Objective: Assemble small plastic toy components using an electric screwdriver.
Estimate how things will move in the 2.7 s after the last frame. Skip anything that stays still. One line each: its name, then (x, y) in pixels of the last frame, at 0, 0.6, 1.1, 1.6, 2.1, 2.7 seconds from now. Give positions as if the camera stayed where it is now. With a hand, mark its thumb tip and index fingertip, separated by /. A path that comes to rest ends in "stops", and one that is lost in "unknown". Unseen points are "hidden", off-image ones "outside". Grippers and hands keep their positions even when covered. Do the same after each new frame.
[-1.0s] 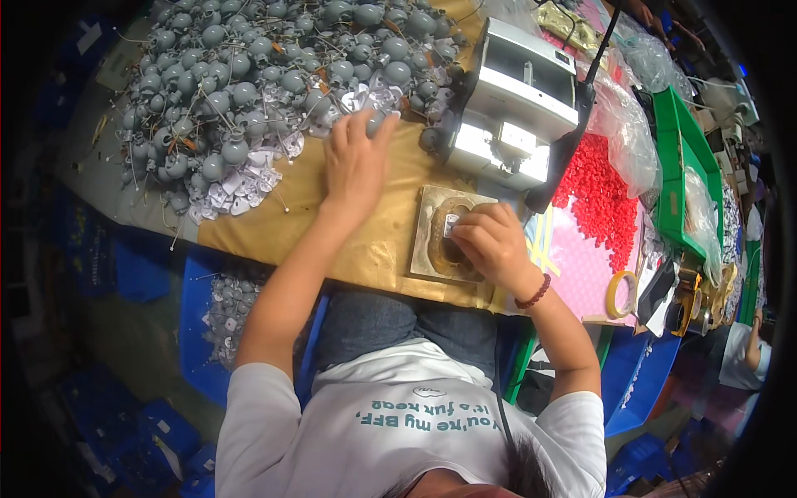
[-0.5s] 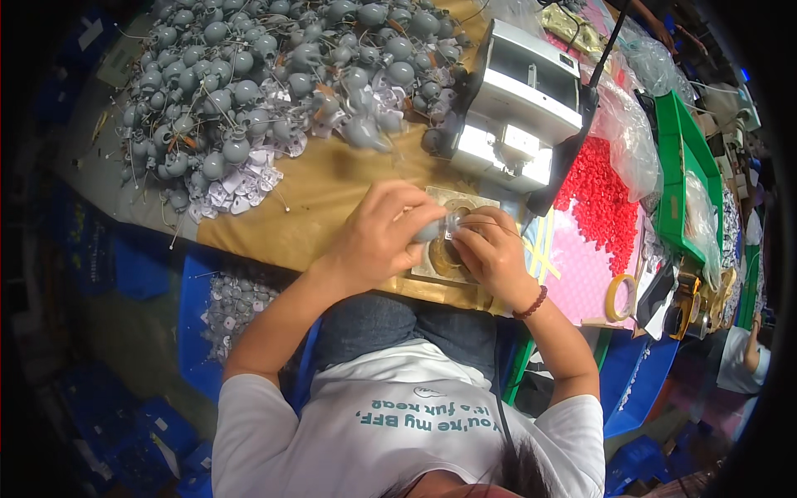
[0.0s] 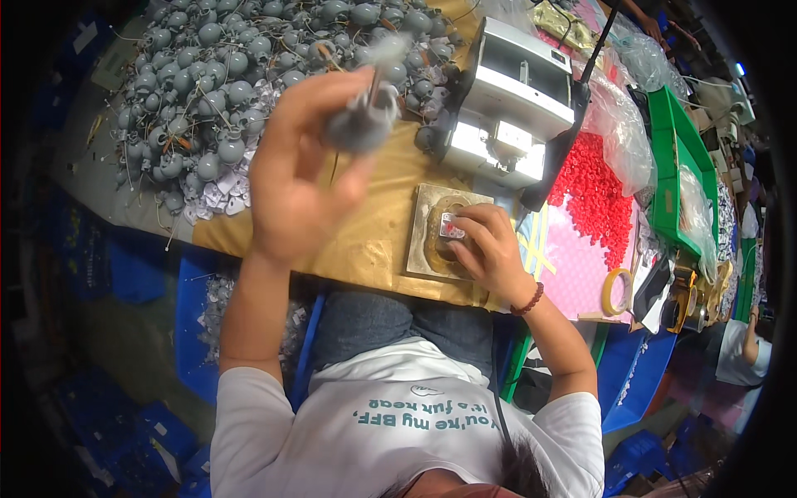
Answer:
grey round plastic toy body with cord: (359, 126) (342, 151) (340, 144) (419, 259) (404, 277) (408, 260)
grey round plastic toy body with cord: hidden hidden (383, 196) (323, 168) stops
left hand: (362, 148)/(355, 79) (340, 172)/(349, 116) (335, 156)/(345, 118) (385, 286)/(438, 226) (418, 276)/(429, 269) (413, 275)/(433, 263)
right hand: (456, 244)/(457, 224) (466, 234)/(466, 217) (461, 219)/(460, 204) (442, 233)/(437, 184) (471, 241)/(458, 228) (461, 259)/(458, 241)

